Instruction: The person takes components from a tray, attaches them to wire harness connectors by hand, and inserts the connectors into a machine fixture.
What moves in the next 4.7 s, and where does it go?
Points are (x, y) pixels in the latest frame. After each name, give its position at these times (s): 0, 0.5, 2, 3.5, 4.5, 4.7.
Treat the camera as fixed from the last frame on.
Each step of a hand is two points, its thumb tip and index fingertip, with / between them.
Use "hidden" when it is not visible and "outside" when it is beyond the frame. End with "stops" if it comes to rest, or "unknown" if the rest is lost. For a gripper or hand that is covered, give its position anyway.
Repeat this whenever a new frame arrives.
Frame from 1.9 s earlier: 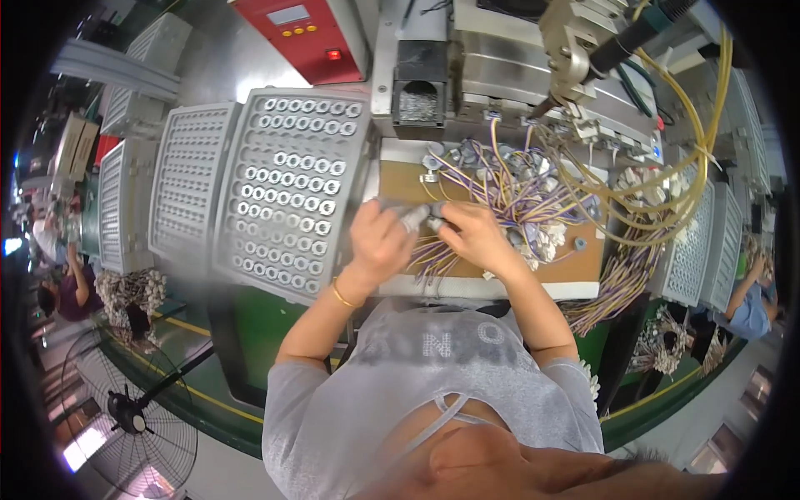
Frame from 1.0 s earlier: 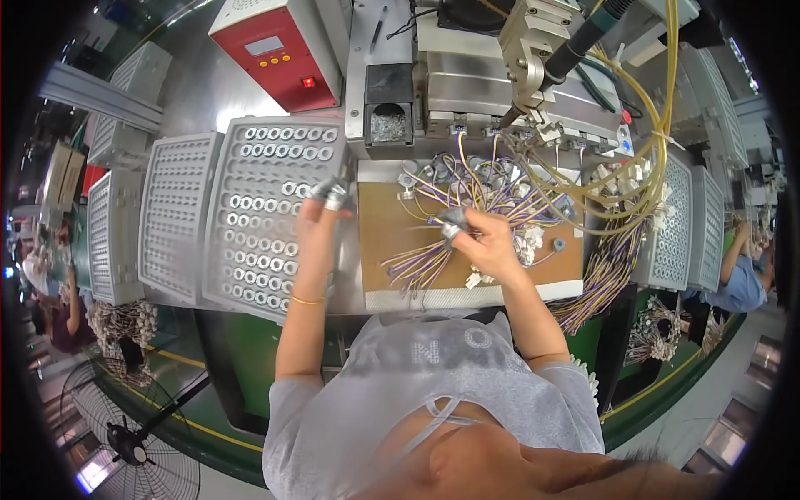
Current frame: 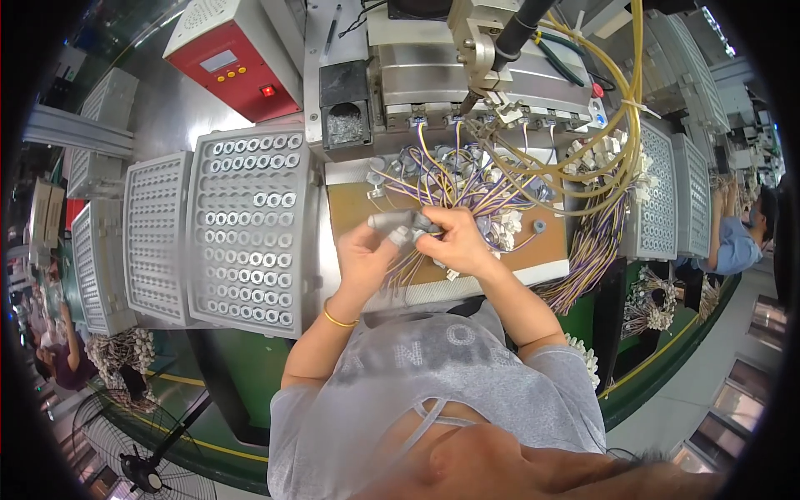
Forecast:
silver ring component: (414, 229) (429, 206) hidden hidden hidden hidden
purple-yellow wire harness with gray cap: (425, 224) (432, 204) (578, 139) hidden hidden hidden
left hand: (400, 232)/(403, 214) (432, 243)/(433, 219) (418, 233)/(422, 221) (432, 276)/(439, 258) (371, 234)/(365, 205) (377, 237)/(373, 210)
right hand: (420, 236)/(422, 233) (418, 224)/(417, 214) (581, 132)/(572, 143) (411, 212)/(417, 208) (398, 224)/(400, 219) (399, 223)/(400, 218)

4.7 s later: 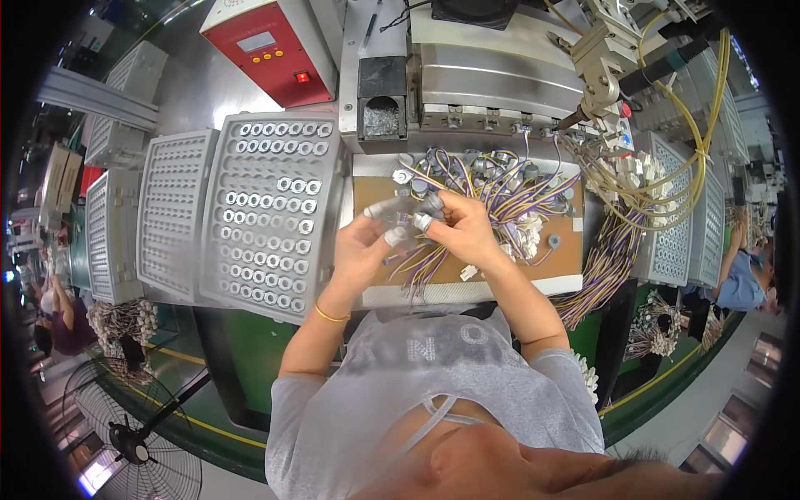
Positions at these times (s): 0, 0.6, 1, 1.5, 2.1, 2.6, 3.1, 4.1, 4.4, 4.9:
silver ring component: (402, 221) (418, 219) (446, 181) (456, 134) (455, 120) stops
silver ring component: (284, 185) (284, 185) (284, 185) (284, 185) (284, 185) (324, 195) (378, 210) (415, 205) (466, 181) (500, 146)
purple-yellow wire harness with gray cap: (429, 207) (426, 216) (450, 181) (460, 140) (455, 129) stops
purple-yellow wire harness with gray cap: hidden hidden hidden (413, 230) (409, 207) (425, 204) (425, 203) (423, 202) (471, 181) (504, 151)
left hand: (401, 232)/(399, 205) (408, 226)/(409, 207) (418, 226)/(420, 202) (399, 234)/(412, 223) (372, 211)/(381, 196) (287, 193)/(267, 190) (377, 212)/(375, 187) (402, 206)/(412, 192) (418, 226)/(421, 214) (384, 228)/(395, 218)
right hand: (424, 221)/(425, 216) (424, 231)/(426, 228) (446, 188)/(437, 181) (464, 137)/(459, 146) (420, 219)/(431, 214) (427, 215)/(431, 209) (427, 214)/(428, 211) (425, 215)/(415, 208) (454, 197)/(459, 192) (499, 153)/(500, 162)

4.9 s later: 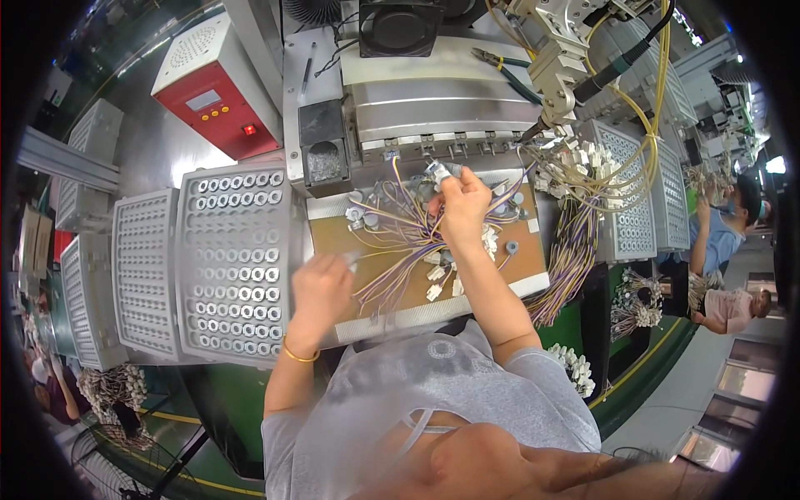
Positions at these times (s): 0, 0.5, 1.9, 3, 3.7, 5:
silver ring component: (439, 170) (434, 156) (426, 149) stops
silver ring component: (259, 237) (259, 237) (337, 250) (387, 250) (467, 159) (460, 146)
purple-yellow wire harness with gray cap: (442, 174) (437, 161) (428, 158) stops
purple-yellow wire harness with gray cap: (359, 259) (350, 254) (384, 238) (397, 244) (469, 164) (462, 155)
purple-yellow wire harness with gray cap: hidden hidden hidden hidden (393, 269) (362, 273)
left hand: (343, 266)/(352, 255) (333, 262)/(338, 246) (333, 254)/(329, 232) (386, 253)/(388, 232) (380, 278)/(390, 267) (327, 278)/(326, 260)
right hand: (440, 176)/(442, 184) (439, 158)/(432, 163) (389, 249)/(387, 246) (396, 254)/(386, 245) (475, 162)/(469, 167) (375, 280)/(365, 271)

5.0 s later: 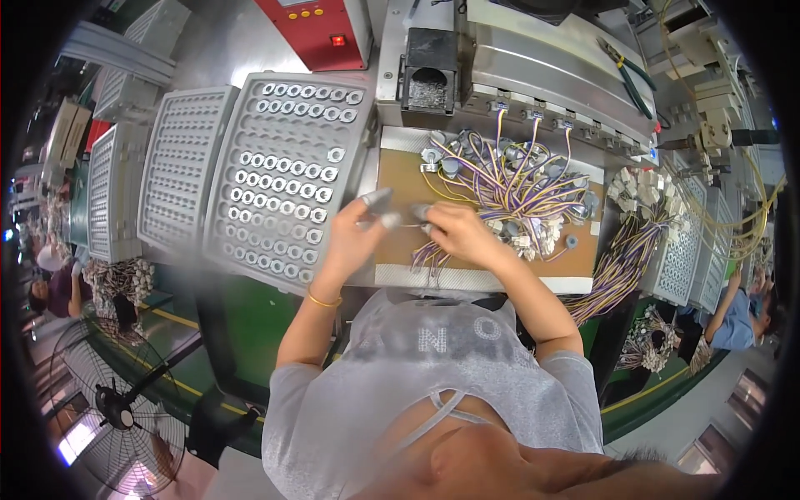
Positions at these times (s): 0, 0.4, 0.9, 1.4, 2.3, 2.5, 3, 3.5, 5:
silver ring component: (335, 154) (335, 154) (389, 183) (444, 214) (475, 197) (415, 259) (584, 151) (586, 144) hidden
purple-yellow wire harness with gray cap: (422, 219) (472, 210) (458, 207) (467, 209) (478, 194) (417, 257) (583, 157) (585, 151) hidden
purple-yellow wire harness with gray cap: hidden hidden hidden hidden hidden hidden (463, 232) (409, 213) (466, 231)
left hand: (385, 213)/(387, 195) (358, 185)/(351, 168) (382, 189)/(382, 171) (438, 226)/(441, 195) (462, 232)/(466, 211) (469, 244)/(475, 222) (461, 244)/(468, 228) (397, 214)/(400, 200) (254, 160)/(242, 150)
right hand: (434, 230)/(427, 217) (469, 227)/(470, 220) (457, 218)/(455, 211) (459, 215)/(463, 218) (459, 213)/(458, 201) (427, 270)/(432, 242) (592, 157)/(588, 162) (593, 151)/(587, 157) (461, 238)/(457, 231)

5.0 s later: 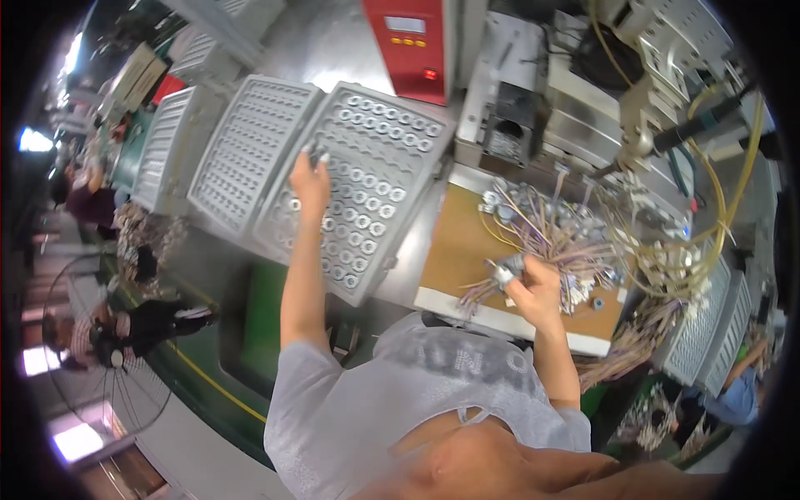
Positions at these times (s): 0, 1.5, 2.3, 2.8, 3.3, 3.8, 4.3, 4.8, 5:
silver ring component: (315, 155) (528, 251) hidden hidden hidden hidden hidden hidden hidden
silver ring component: hidden hidden hidden hidden hidden hidden hidden (496, 233) (511, 243)
purple-yellow wire harness with gray cap: (510, 269) (528, 248) (643, 236) hidden hidden hidden hidden hidden hidden
purple-yellow wire harness with gray cap: hidden hidden hidden hidden (475, 242) (462, 250) (480, 270) (513, 249) (515, 250)
left hand: (325, 161)/(316, 148) (520, 261)/(526, 235) (520, 275)/(527, 259) (511, 276)/(522, 267) (466, 246)/(473, 236) (442, 251)/(446, 240) (321, 169)/(307, 162) (469, 240)/(474, 215) (481, 251)/(487, 224)
right hand: (505, 274)/(502, 267) (523, 257)/(522, 249) (647, 246)/(641, 253) (660, 220)/(649, 217) (635, 273)/(630, 275) (472, 261)/(473, 255) (481, 281)/(479, 270) (503, 255)/(502, 253) (505, 254)/(506, 253)

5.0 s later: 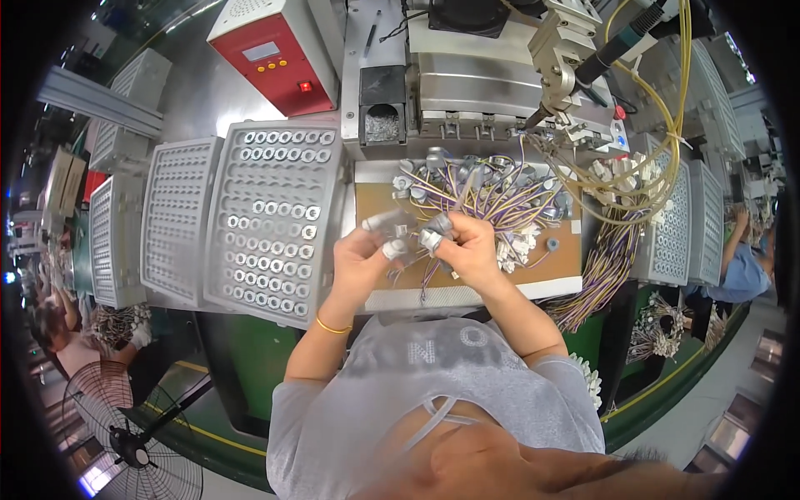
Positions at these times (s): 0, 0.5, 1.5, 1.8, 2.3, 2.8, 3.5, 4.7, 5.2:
silver ring component: (400, 232) (433, 235) hidden hidden hidden hidden hidden hidden hidden
silver ring component: (259, 206) (259, 206) hidden hidden hidden hidden (376, 211) (439, 216) (424, 196)
purple-yellow wire harness with gray cap: (436, 229) (441, 232) (594, 170) (596, 165) hidden hidden hidden hidden hidden
purple-yellow wire harness with gray cap: hidden hidden (441, 241) (432, 243) (377, 239) (427, 222) (431, 218) (446, 221) (431, 210)
left hand: (399, 243)/(399, 213) (419, 247)/(421, 221) (434, 249)/(436, 243) (425, 247)/(430, 236) (368, 244)/(366, 226) (315, 215)/(308, 203) (369, 227)/(365, 202) (419, 241)/(419, 221) (410, 215)/(419, 205)
right hand: (427, 236)/(428, 235) (440, 245)/(445, 244) (596, 169)/(596, 180) (596, 167)/(595, 180) (596, 186)/(585, 191) (427, 232)/(422, 226) (433, 227)/(427, 221) (439, 228)/(432, 221) (430, 209)/(427, 212)

